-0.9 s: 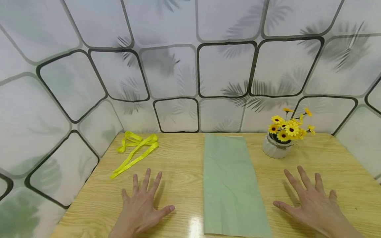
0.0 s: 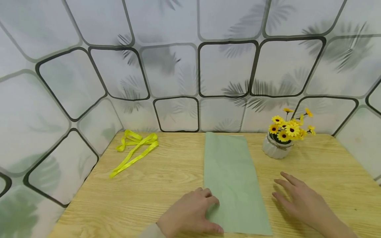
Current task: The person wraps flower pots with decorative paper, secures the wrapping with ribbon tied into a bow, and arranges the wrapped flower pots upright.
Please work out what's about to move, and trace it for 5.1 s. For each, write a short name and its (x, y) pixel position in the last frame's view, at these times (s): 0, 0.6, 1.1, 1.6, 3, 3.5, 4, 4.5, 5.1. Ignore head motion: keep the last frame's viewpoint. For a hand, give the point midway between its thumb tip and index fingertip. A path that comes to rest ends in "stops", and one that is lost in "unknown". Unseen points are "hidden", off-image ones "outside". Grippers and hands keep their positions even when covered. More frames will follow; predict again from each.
green and peach wrapping paper: (232, 178) (231, 176) (230, 170) (230, 169) (228, 172) (225, 176) (225, 176) (223, 175) (221, 174)
left hand: (221, 217) (222, 218) (219, 202) (214, 201) (208, 170) (205, 174) (203, 168) (197, 168) (187, 176)
right hand: (272, 189) (271, 190) (268, 194) (253, 207) (255, 215) (257, 215) (252, 208) (256, 210) (260, 209)

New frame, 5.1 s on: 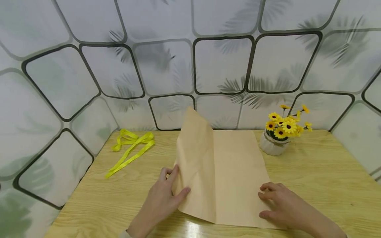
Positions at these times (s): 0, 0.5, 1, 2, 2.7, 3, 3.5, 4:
left hand: (183, 176) (174, 191) (173, 198) (180, 200) stops
right hand: (257, 207) (259, 206) (259, 206) (260, 205) (286, 149) (285, 143) (278, 141) (277, 139)

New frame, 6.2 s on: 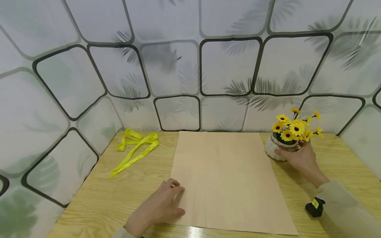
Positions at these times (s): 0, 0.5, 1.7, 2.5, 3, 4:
white pot of yellow flowers: (285, 140) (279, 140) (254, 145) (240, 148) (237, 149) (237, 151)
left hand: (185, 202) (185, 202) (184, 202) (185, 201) (185, 201) (195, 183)
right hand: (285, 141) (280, 139) (254, 145) (242, 146) (240, 148) (243, 149)

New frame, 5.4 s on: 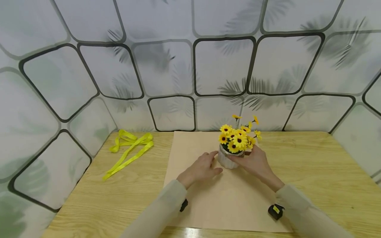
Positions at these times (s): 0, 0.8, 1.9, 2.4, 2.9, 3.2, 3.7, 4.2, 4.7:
white pot of yellow flowers: (233, 149) (242, 145) (243, 143) (241, 144) (241, 147) (242, 148) (244, 149) (247, 151) (247, 152)
left hand: (220, 160) (223, 151) (222, 142) (222, 144) (222, 144) (224, 144) (226, 143) (229, 144) (229, 146)
right hand: (234, 147) (245, 146) (247, 144) (244, 147) (242, 150) (243, 150) (244, 152) (246, 156) (253, 161)

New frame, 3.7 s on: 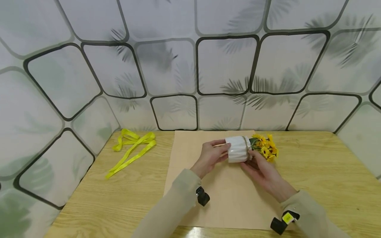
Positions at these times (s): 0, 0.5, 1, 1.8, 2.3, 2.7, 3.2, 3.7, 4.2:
left hand: (229, 142) (231, 144) (231, 145) (231, 147) (231, 147) (232, 147) (208, 154) (174, 160) (173, 154)
right hand: (247, 151) (249, 155) (255, 161) (254, 155) (239, 152) (241, 153) (242, 154) stops

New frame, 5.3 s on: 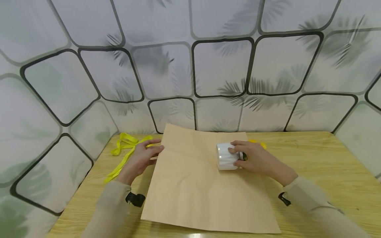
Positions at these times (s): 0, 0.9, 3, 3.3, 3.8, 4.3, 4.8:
green and peach wrapping paper: (208, 177) (205, 176) (202, 181) (201, 181) (204, 174) (211, 172) (215, 171)
white pot of yellow flowers: (233, 156) (228, 156) (212, 157) (211, 158) (222, 157) (234, 155) (234, 155)
left hand: (163, 143) (173, 128) (196, 148) (196, 146) (198, 145) (198, 144) (199, 141)
right hand: (232, 159) (223, 158) (210, 160) (209, 159) (213, 149) (217, 134) (230, 145)

